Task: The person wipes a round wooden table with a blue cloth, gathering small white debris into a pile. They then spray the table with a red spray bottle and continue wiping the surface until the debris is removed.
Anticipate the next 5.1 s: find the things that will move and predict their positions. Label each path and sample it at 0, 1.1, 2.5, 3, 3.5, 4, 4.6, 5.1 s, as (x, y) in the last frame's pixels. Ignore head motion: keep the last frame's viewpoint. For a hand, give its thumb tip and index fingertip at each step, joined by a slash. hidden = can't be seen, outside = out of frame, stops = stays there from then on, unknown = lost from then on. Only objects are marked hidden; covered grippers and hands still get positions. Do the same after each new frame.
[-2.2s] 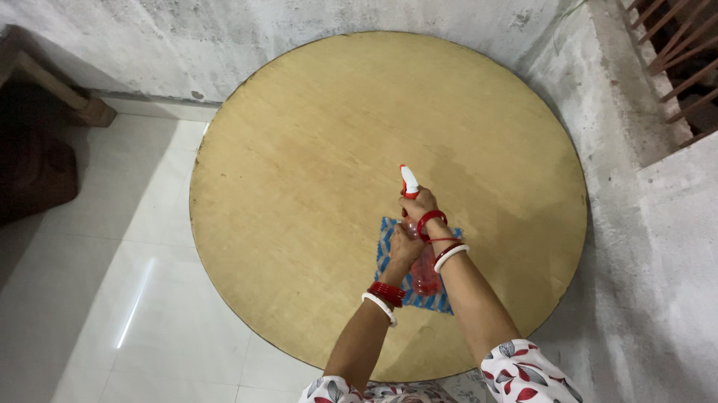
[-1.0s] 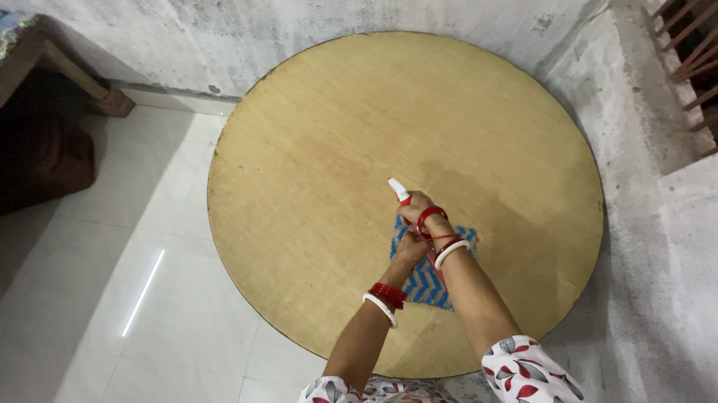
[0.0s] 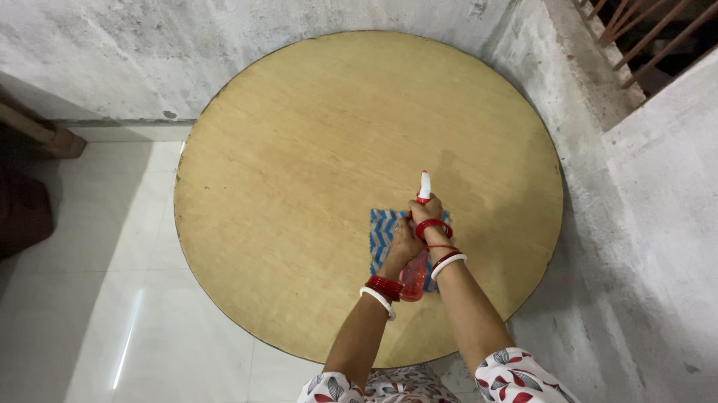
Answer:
red spray bottle with white nozzle: (417, 238) (422, 257) (445, 271) (454, 285) (462, 308) (464, 324) (439, 334) (414, 347)
left hand: (435, 238)/(408, 215) (439, 263)/(414, 233) (462, 284)/(441, 244) (472, 300)/(449, 257) (484, 323)/(454, 283) (483, 331)/(449, 292) (455, 332)/(421, 306) (432, 348)/(394, 318)
right hand: (413, 201)/(417, 199) (420, 219)/(427, 222) (451, 233)/(457, 233) (461, 246)/(466, 246) (465, 269)/(470, 265) (459, 285)/(464, 277) (425, 293)/(430, 287) (391, 309)/(399, 299)

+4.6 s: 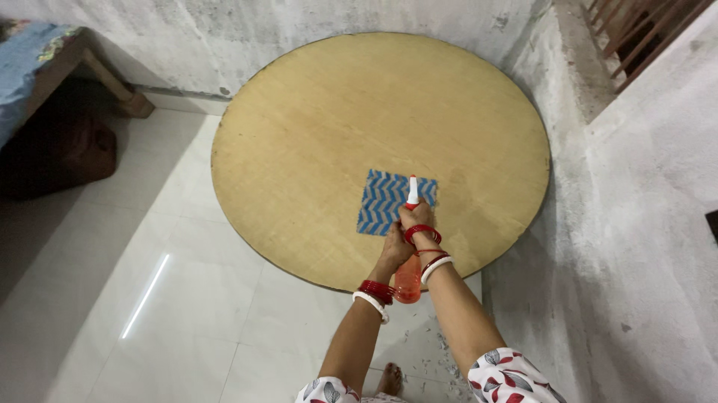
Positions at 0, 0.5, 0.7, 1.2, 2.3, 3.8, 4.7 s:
red spray bottle with white nozzle: (411, 242) (388, 248) (382, 250) (365, 258) (378, 271) (419, 300) (430, 305)
left hand: (424, 238)/(400, 221) (402, 246)/(376, 225) (396, 246)/(369, 229) (375, 253)/(350, 238) (392, 269)/(368, 249) (436, 303)/(410, 273) (447, 307)/(423, 277)
right hand: (404, 205)/(410, 204) (374, 214)/(382, 210) (368, 216)/(374, 216) (348, 224)/(351, 222) (367, 233)/(374, 230) (413, 260)/(418, 258) (428, 265)/(435, 264)

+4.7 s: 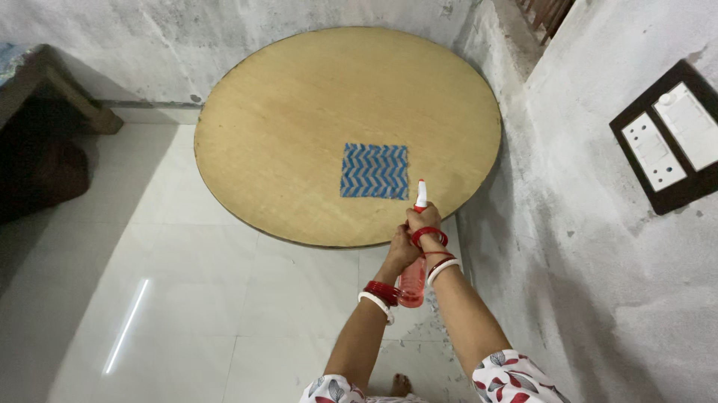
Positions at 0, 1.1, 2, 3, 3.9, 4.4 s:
red spray bottle with white nozzle: (415, 245) (409, 244) (380, 237) (348, 219) (338, 191) (342, 159)
left hand: (430, 245)/(407, 224) (426, 245)/(399, 224) (391, 235)/(365, 223) (357, 214)/(331, 206) (345, 188)/(321, 174) (350, 153)/(329, 140)
right hand: (411, 210)/(416, 209) (396, 209)/(402, 203) (359, 208)/(363, 199) (325, 189)/(328, 182) (318, 160)/(322, 153) (323, 124)/(329, 117)

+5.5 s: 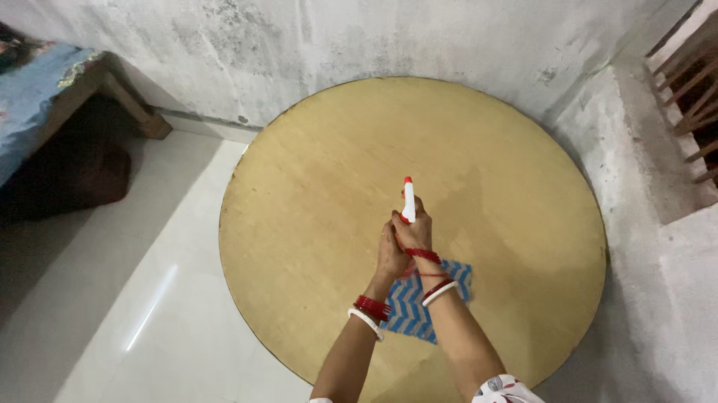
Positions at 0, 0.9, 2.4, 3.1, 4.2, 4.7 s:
red spray bottle with white nozzle: (406, 235) (421, 189) (413, 176) stops
blue zigzag-patterned cloth: (426, 300) (426, 300) (428, 279) (428, 284) (428, 269) (432, 268)
left hand: (418, 241)/(397, 220) (427, 196)/(417, 179) (410, 261)/(405, 241) (408, 281)/(406, 265) (401, 284)/(395, 260) (402, 285)/(396, 259)
right hand: (395, 212)/(405, 194) (409, 174)/(427, 156) (416, 261)/(430, 238) (419, 280)/(418, 260) (434, 265)/(434, 247) (440, 268)/(438, 248)

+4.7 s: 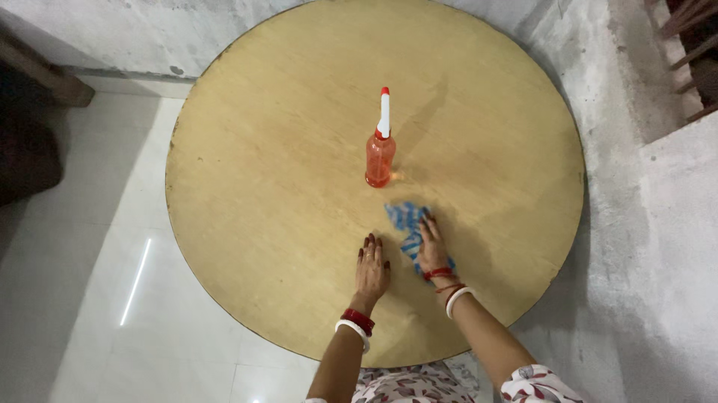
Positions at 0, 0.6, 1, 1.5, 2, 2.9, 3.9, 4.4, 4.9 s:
blue zigzag-patterned cloth: (416, 236) (414, 223) (419, 237) (440, 210) (459, 193) (510, 157) (504, 157) (468, 181) (465, 204)
left hand: (387, 263)/(377, 238) (392, 258)/(383, 233) (407, 246)/(393, 219) (434, 232)/(418, 206) (445, 224)/(426, 204) (484, 202)/(469, 184) (486, 200)/(461, 186) (439, 212)/(419, 203) (442, 217)/(421, 207)
right hand: (425, 238)/(419, 218) (431, 232)/(421, 208) (425, 245)/(403, 232) (429, 212)/(420, 202) (460, 200)/(442, 191) (509, 164)/(503, 145) (500, 161)/(494, 143) (462, 183)/(446, 176) (463, 209)/(442, 207)

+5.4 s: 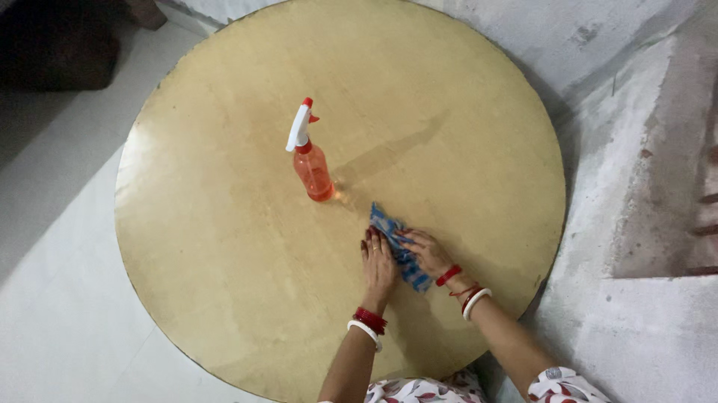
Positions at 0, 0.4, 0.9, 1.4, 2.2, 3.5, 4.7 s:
blue zigzag-patterned cloth: (399, 246) (439, 226) (463, 212) (522, 229) (444, 231) (410, 269) (339, 278)
left hand: (388, 252)/(379, 230) (417, 253)/(413, 228) (444, 249)/(441, 225) (440, 252)/(441, 228) (392, 266)/(395, 240) (352, 284)/(350, 260) (283, 296)/(286, 273)
right hand: (414, 250)/(399, 241) (454, 239)/(446, 221) (461, 235)/(461, 214) (517, 237)/(539, 225) (445, 247)/(444, 227) (419, 288)/(415, 261) (343, 287)/(351, 269)

